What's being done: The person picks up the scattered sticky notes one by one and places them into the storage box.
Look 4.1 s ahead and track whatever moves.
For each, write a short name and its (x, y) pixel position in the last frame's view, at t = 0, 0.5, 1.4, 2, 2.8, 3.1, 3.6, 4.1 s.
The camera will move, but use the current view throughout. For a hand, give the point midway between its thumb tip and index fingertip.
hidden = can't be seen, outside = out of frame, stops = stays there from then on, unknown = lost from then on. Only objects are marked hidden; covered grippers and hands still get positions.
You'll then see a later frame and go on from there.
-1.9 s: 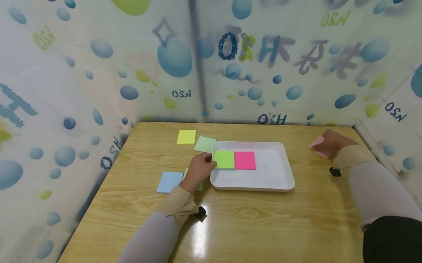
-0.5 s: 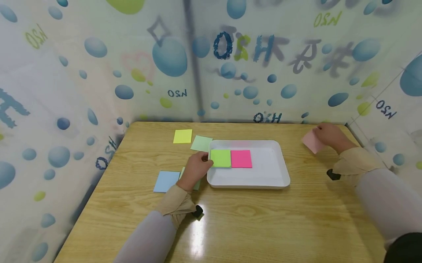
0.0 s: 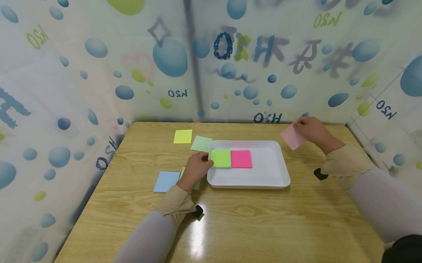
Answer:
light pink sticky note pad: (294, 136) (274, 141) (244, 155) (242, 158) stops
right hand: (291, 124) (271, 130) (246, 148) (245, 152) (247, 151) (249, 151) (267, 144) (282, 147)

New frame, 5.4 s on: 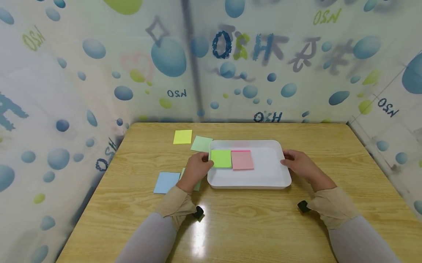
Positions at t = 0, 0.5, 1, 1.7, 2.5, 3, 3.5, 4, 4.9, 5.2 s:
pale green sticky note pad: (196, 184) (196, 184) (196, 184) (191, 180) (194, 175) (193, 174) (191, 165) (192, 153) (225, 150) (237, 152)
left hand: (208, 158) (202, 152) (193, 163) (191, 180) (192, 177) (192, 169) (189, 159) (185, 147) (215, 145) (226, 147)

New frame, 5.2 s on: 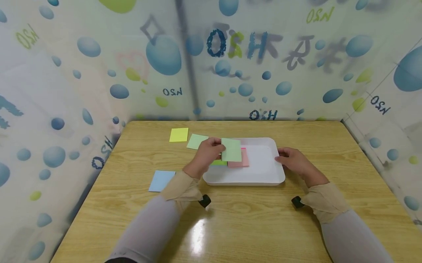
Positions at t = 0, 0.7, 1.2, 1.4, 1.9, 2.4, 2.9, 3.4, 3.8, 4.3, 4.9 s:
pale green sticky note pad: (231, 150) (251, 152) (259, 154) (260, 155) (263, 156) stops
left hand: (221, 144) (243, 147) (250, 150) (251, 151) (252, 153) (253, 153) (253, 153) (247, 149) (227, 142) (205, 143) (184, 147)

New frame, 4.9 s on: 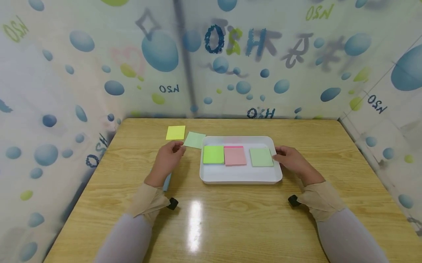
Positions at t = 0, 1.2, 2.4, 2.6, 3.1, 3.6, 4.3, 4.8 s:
blue sticky note pad: (166, 183) (161, 180) (163, 183) (163, 183) (165, 180) (165, 177) (169, 172) (176, 164)
left hand: (181, 146) (165, 179) (164, 180) (165, 180) (167, 176) (168, 169) (170, 164) (171, 158)

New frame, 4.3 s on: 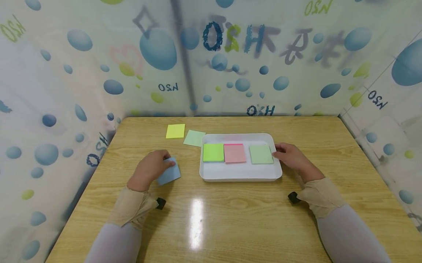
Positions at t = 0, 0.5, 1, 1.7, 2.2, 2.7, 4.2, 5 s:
blue sticky note pad: (168, 171) (174, 162) (187, 142) (215, 142) (238, 148) (249, 149) (261, 153) (262, 155)
left hand: (169, 163) (170, 156) (180, 138) (208, 138) (228, 144) (241, 145) (249, 149) (249, 150)

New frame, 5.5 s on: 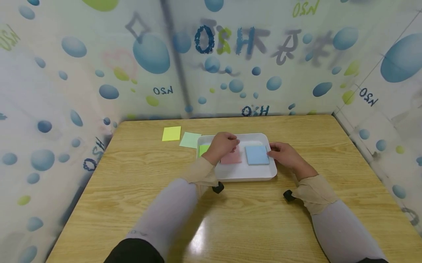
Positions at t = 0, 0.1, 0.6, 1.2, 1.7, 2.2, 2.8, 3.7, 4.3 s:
left hand: (234, 140) (231, 137) (202, 127) (189, 135) (188, 139) (186, 142) (186, 138) (180, 135) (176, 133)

